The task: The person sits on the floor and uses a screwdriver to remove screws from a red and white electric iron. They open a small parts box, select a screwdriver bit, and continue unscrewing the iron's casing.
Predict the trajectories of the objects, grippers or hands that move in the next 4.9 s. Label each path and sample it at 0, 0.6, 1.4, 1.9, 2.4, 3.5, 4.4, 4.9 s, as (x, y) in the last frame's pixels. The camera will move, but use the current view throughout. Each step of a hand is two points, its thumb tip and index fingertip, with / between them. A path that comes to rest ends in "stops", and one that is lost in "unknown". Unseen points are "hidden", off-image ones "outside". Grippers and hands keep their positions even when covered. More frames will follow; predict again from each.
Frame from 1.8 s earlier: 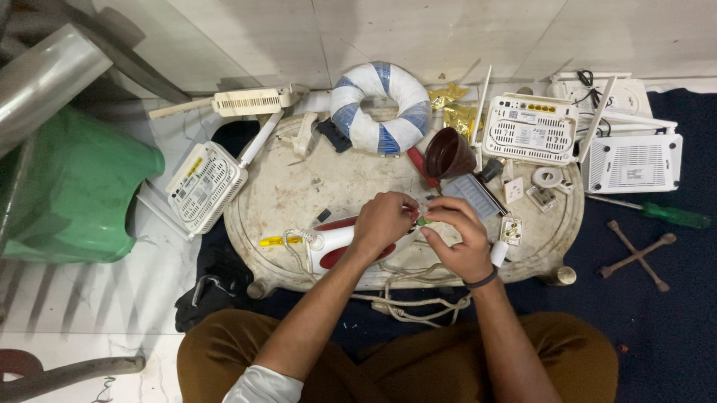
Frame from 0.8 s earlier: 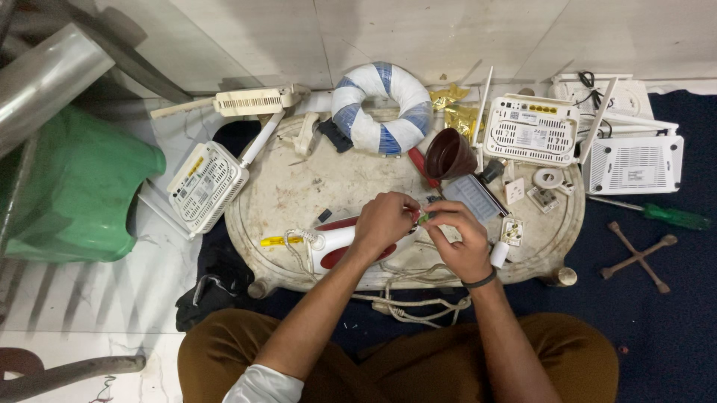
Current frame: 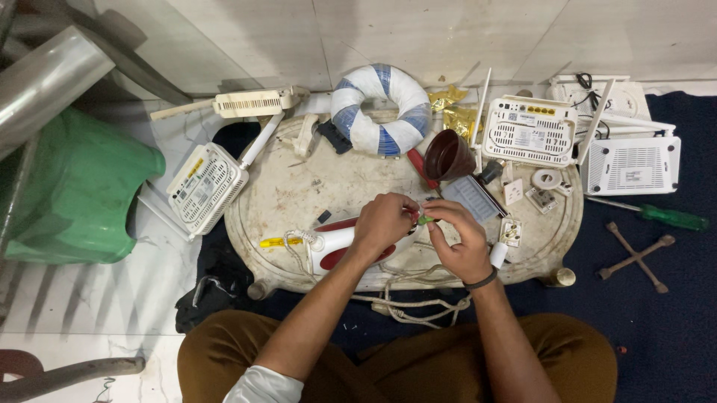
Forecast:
left hand: (411, 217)/(417, 210) (411, 206)/(415, 198) (402, 205)/(410, 196) (402, 203)/(409, 195) (405, 210)/(412, 199) (402, 220)/(394, 212) stops

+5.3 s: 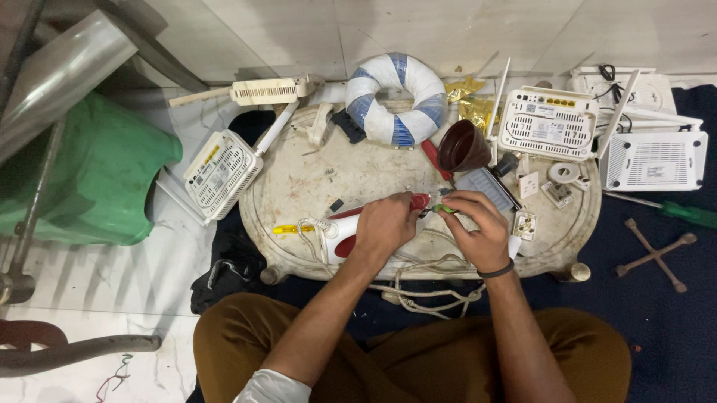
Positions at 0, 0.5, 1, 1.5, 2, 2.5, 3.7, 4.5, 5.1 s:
right hand: (440, 212)/(447, 201) (437, 216)/(442, 205) (431, 228)/(433, 214) (439, 213)/(445, 201) (447, 208)/(446, 195) (446, 210)/(449, 195) (440, 214)/(442, 200) (448, 209)/(450, 196) (463, 205)/(469, 194)

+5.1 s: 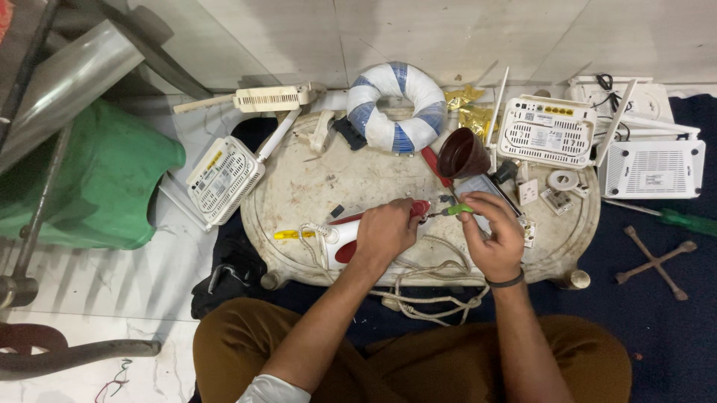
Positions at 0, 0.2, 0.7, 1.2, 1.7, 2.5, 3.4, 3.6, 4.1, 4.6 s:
green-handled screwdriver: (455, 209) (467, 207) (464, 208) (465, 209) (469, 207) (464, 207) (481, 207) (485, 208) (468, 206) (425, 230)
red and white electric iron: (370, 236) (371, 236) (371, 235) (378, 236) (384, 237) (384, 237) (378, 236) (381, 238) stops
left hand: (417, 219)/(408, 211) (418, 220)/(409, 210) (426, 216)/(420, 206) (415, 206)/(417, 200) (384, 188)/(386, 181) (380, 187)/(381, 177) (416, 231)/(408, 218) (414, 233)/(409, 220) (419, 227)/(416, 225) (407, 219)/(412, 218)
right hand: (463, 212)/(468, 201) (477, 210)/(485, 198) (475, 214)/(484, 203) (479, 216)/(491, 206) (484, 215)/(500, 207) (479, 214)/(493, 206) (496, 207)/(512, 192) (500, 207)/(512, 187) (468, 208)/(471, 184) (417, 247)/(413, 222)

